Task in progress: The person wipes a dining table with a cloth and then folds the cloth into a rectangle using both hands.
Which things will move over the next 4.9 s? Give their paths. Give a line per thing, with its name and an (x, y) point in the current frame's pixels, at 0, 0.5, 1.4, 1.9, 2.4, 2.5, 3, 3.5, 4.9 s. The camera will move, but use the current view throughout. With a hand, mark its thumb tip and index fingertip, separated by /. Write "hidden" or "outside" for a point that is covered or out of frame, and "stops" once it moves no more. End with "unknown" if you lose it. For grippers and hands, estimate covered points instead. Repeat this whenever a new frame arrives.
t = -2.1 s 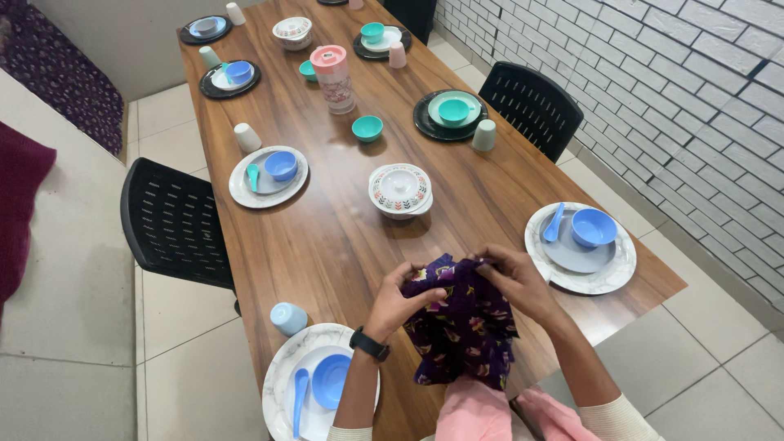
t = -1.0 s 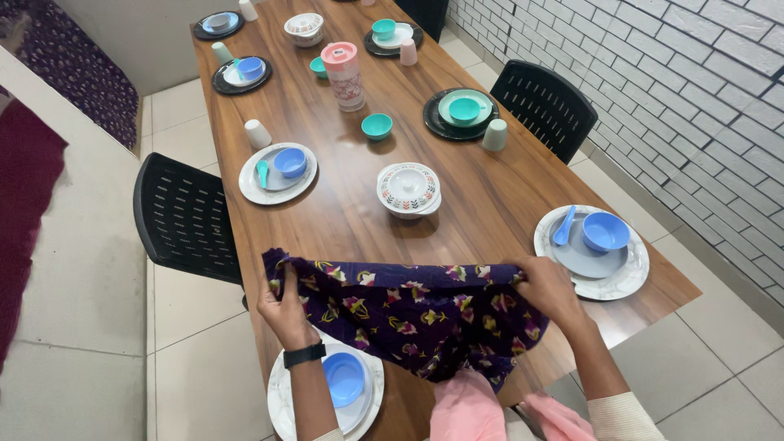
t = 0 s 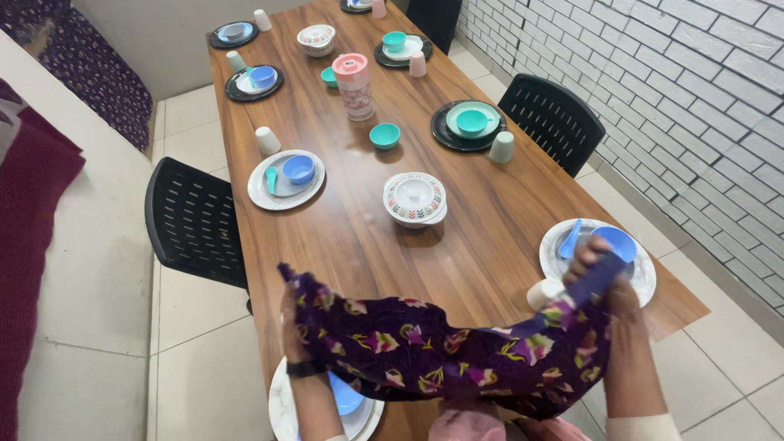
purple floral cloth: (447, 358) (485, 356) (484, 373) (480, 371) (472, 349) (466, 348) (432, 350) (425, 347) (461, 341)
left hand: (290, 285)/(307, 278) (413, 292)/(422, 290) (468, 315)/(462, 273) (432, 304)/(432, 299) (390, 295)/(393, 294) (370, 288)/(383, 291) (269, 297)/(282, 290) (340, 263)/(352, 256) (431, 256)/(437, 249)
right hand: (603, 253)/(593, 249) (603, 284)/(600, 289) (459, 299)/(470, 284) (460, 304)/(476, 297) (465, 345)/(449, 319) (468, 365)/(451, 338) (511, 315)/(509, 311) (413, 328)/(416, 311) (451, 266)/(443, 257)

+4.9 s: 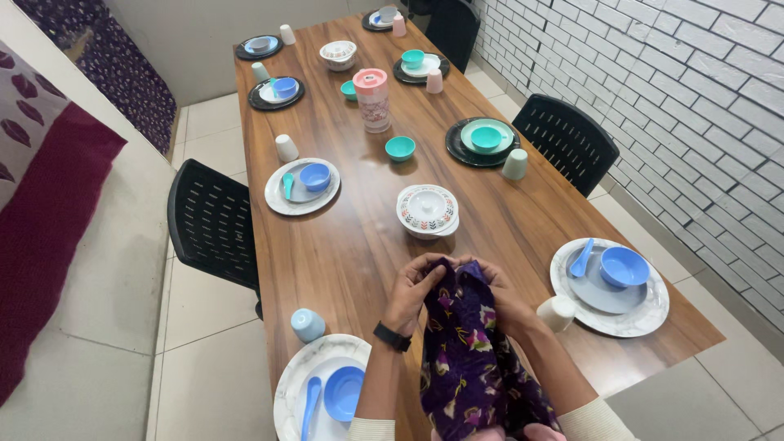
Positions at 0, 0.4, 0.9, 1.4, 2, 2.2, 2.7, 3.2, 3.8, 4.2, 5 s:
purple floral cloth: (472, 355) (475, 350) (480, 360) (452, 350) (449, 348) (450, 335) (474, 279) (486, 267) (521, 262) (533, 259) (510, 267)
left hand: (444, 269)/(450, 262) (463, 289)/(462, 260) (447, 275)/(451, 274) (411, 260)/(415, 259) (386, 259)/(391, 262) (359, 260)/(364, 265) (367, 223)/(369, 233) (386, 189)/(381, 180) (406, 214)/(395, 210) (421, 217)/(419, 202) (388, 218)/(383, 209)
right hand: (464, 280)/(456, 270) (483, 290)/(463, 249) (471, 302)/(454, 267) (456, 349)/(462, 305) (474, 304)/(453, 314) (477, 281)/(469, 280) (518, 197)/(520, 176) (533, 150)/(520, 129) (534, 137)/(525, 124) (540, 131)/(532, 125) (521, 150)/(516, 150)

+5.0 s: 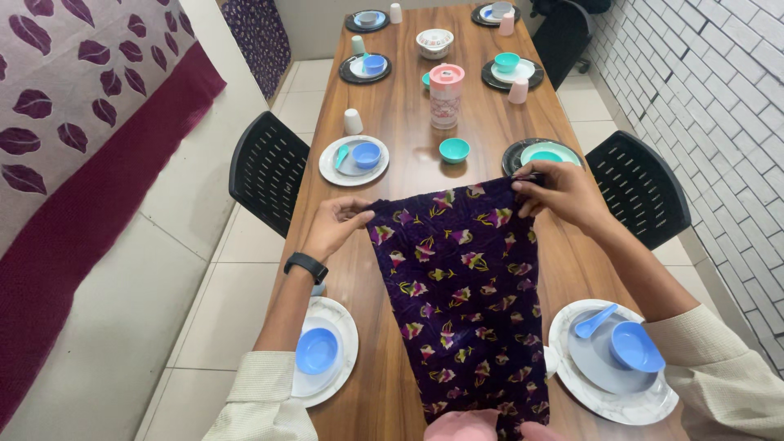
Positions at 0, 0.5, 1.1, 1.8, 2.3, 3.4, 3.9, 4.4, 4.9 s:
purple floral cloth: (468, 300) (465, 317) (451, 323) (440, 304) (408, 322) (437, 327) (444, 341) (446, 346) (444, 354)
left hand: (371, 215)/(373, 205) (374, 231)/(375, 231) (373, 231)/(369, 230) (355, 244)/(353, 244) (335, 253)/(331, 254) (416, 354)/(414, 349) (439, 400)/(437, 393) (442, 391)/(437, 375) (418, 379)/(424, 363)
right hand: (517, 188)/(516, 186) (489, 211)/(484, 202) (452, 232)/(452, 229) (445, 227)/(445, 224) (398, 239)/(395, 234) (496, 312)/(487, 303) (521, 350)/(511, 349) (507, 366)/(497, 348) (491, 369)/(480, 350)

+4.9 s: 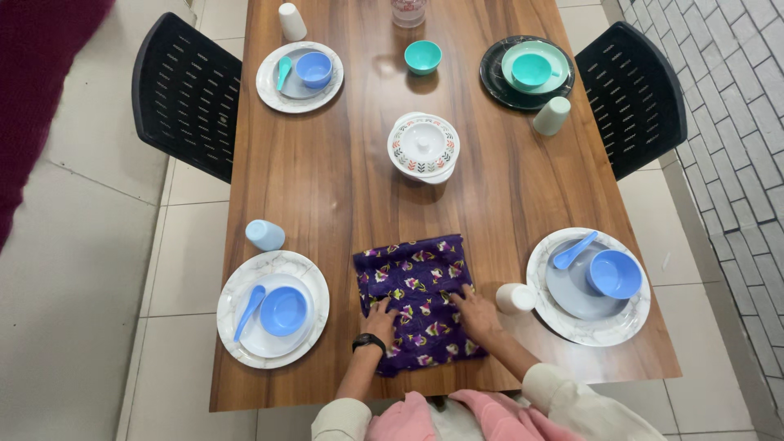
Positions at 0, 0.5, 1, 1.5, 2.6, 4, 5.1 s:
purple floral cloth: (416, 304) (420, 319) (425, 333) (446, 337) (464, 316) (427, 321) (456, 299)
left hand: (391, 329)/(396, 312) (378, 325)/(353, 304) (375, 341)/(371, 324) (404, 336)/(379, 320) (408, 292)/(409, 278) (389, 329)/(371, 328) (399, 297)/(385, 275)
right hand: (463, 316)/(453, 298) (443, 276)/(449, 252) (443, 293)/(436, 282) (459, 290)/(461, 278) (525, 274)/(509, 257) (465, 309)/(479, 296) (517, 301)/(525, 271)

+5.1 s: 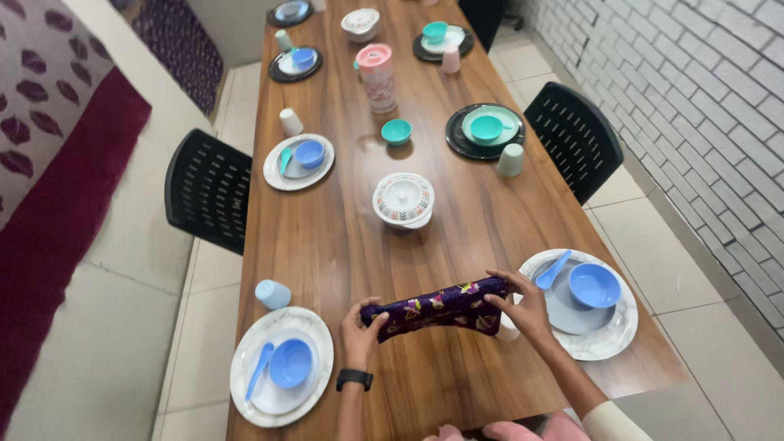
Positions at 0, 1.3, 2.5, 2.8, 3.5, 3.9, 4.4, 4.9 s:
purple floral cloth: (436, 307) (721, 230) (623, 175) (650, 126) (574, 68) (543, 32) outside outside
left hand: (387, 315)/(373, 297) (649, 231)/(642, 225) (601, 220)/(595, 219) (629, 155)/(623, 156) (554, 102)/(550, 104) (526, 54)/(522, 53) (509, 1)/outside outside
right hand: (487, 299)/(489, 271) outside (648, 134)/(645, 129) (663, 90)/(663, 88) (585, 30)/(584, 27) (552, 7)/(551, 5) outside outside

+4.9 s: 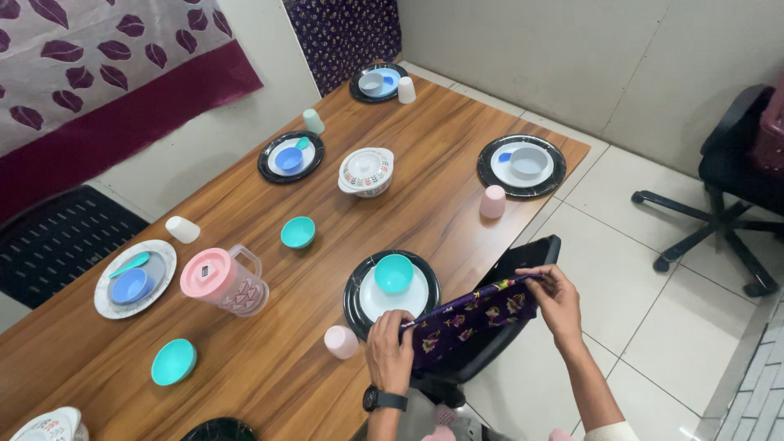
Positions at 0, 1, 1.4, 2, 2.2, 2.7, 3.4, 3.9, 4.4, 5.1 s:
purple floral cloth: (472, 321) (497, 289) (506, 278) (505, 296) (512, 297) (532, 317) (514, 310) (521, 300) (521, 311) (528, 311)
left hand: (409, 326)/(406, 321) (509, 326)/(498, 317) (513, 268)/(490, 262) (494, 279)/(482, 295) (500, 285)/(485, 297) (514, 296)/(499, 305) (490, 300)/(480, 306) (503, 270)/(474, 266) (523, 296)/(500, 302) (382, 310)/(349, 313)
right hand: (529, 279)/(526, 273) (564, 233)/(553, 230) (545, 232)/(521, 220) (537, 245)/(524, 243) (529, 242)/(517, 234) (558, 262)/(539, 257) (528, 248)/(522, 244) (526, 245)/(500, 232) (554, 260)/(526, 261) (442, 268)/(443, 266)

